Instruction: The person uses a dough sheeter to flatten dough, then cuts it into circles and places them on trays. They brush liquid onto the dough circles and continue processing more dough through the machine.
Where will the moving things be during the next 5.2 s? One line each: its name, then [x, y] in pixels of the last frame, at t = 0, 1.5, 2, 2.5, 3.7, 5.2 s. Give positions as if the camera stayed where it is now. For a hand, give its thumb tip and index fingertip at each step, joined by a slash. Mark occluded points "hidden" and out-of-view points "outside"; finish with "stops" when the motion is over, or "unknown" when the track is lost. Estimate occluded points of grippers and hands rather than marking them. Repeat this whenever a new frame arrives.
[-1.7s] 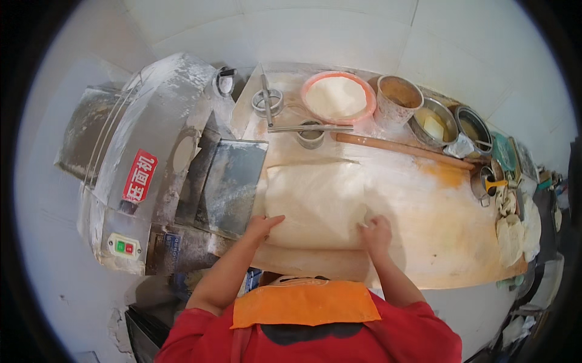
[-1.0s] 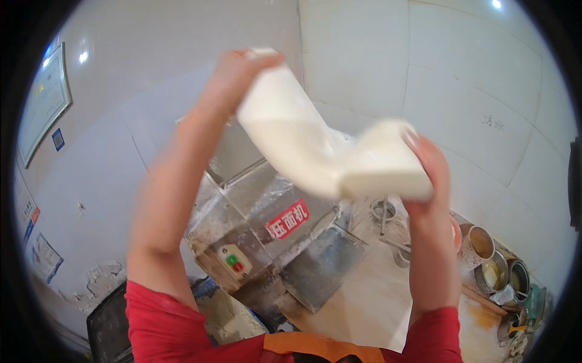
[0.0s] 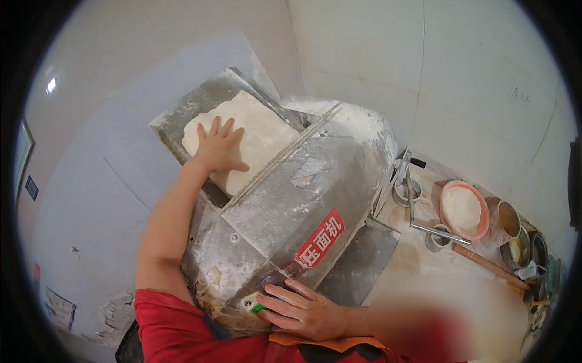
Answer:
large pale dough sheet: [246, 141] [337, 252] [336, 258] [357, 268] [366, 271] [399, 296]
left hand: [243, 171]/[243, 130] [248, 182]/[253, 151] [232, 230]/[214, 166] [375, 324]/[372, 311] [371, 324]/[365, 317] [359, 288]/[356, 286]
right hand: [281, 331]/[267, 313] [337, 236]/[346, 231] [361, 256]/[371, 249] [397, 287]/[398, 281] [416, 275]/[421, 260] [442, 253]/[443, 244]

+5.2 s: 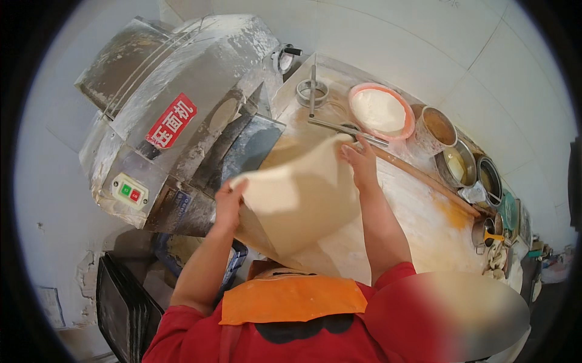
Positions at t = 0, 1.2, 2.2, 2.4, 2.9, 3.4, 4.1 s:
large pale dough sheet: [298, 195] [326, 203] [331, 204] [306, 169] [114, 52] [130, 64] [147, 65]
left hand: [247, 184]/[249, 184] [308, 219]/[304, 191] [305, 182]/[291, 172] [278, 98]/[264, 82] [108, 27]/[97, 19] [144, 108]/[149, 80] [132, 91]/[124, 63]
right hand: [347, 149]/[351, 142] [358, 122]/[356, 120] [366, 224]/[361, 222] [398, 159]/[383, 154] [124, 53]/[124, 52] [272, 151]/[270, 151] [256, 166]/[252, 167]

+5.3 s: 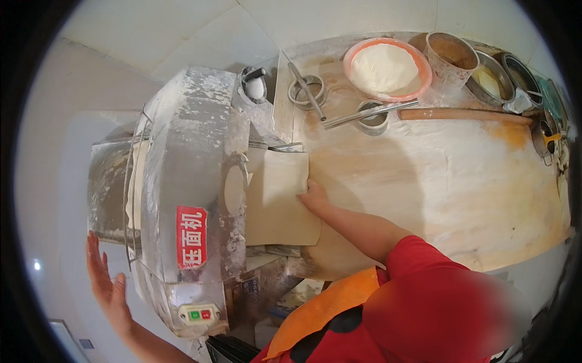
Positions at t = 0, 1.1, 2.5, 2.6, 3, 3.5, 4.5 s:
large pale dough sheet: [277, 198] [328, 180] [367, 198] [369, 195] [401, 200] [417, 214] [417, 214]
long wooden rolling pin: [467, 114] [467, 114] [467, 114] [467, 114] [467, 114] [467, 114] [454, 153]
left hand: [121, 272]/[87, 239] [435, 218]/[438, 199] [305, 233]/[309, 223] [317, 233]/[321, 222] [400, 245]/[405, 240] [207, 307]/[207, 310] [194, 305]/[190, 312]
right hand: [297, 194]/[304, 186] [366, 179]/[363, 171] [488, 185]/[484, 176] [500, 188]/[496, 180] [541, 200]/[538, 196] [504, 208]/[510, 188] [453, 158]/[451, 146]

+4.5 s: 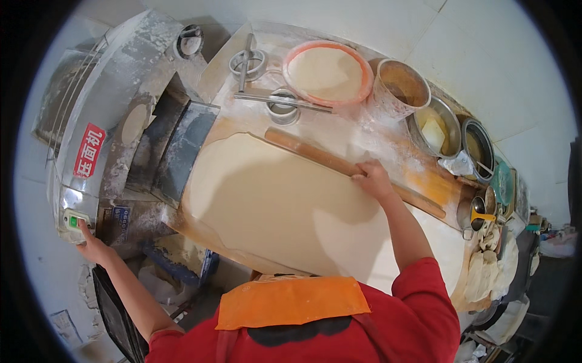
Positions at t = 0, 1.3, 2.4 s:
long wooden rolling pin: [356, 172] [378, 178] [409, 155]
wooden-handled dough docker roller: hidden [498, 221] [432, 224]
left hand: [79, 218]/[77, 226] [376, 184]/[381, 173] [248, 228]/[236, 212]
right hand: [355, 178]/[357, 166] [492, 244]/[495, 242] [444, 240]/[444, 228]

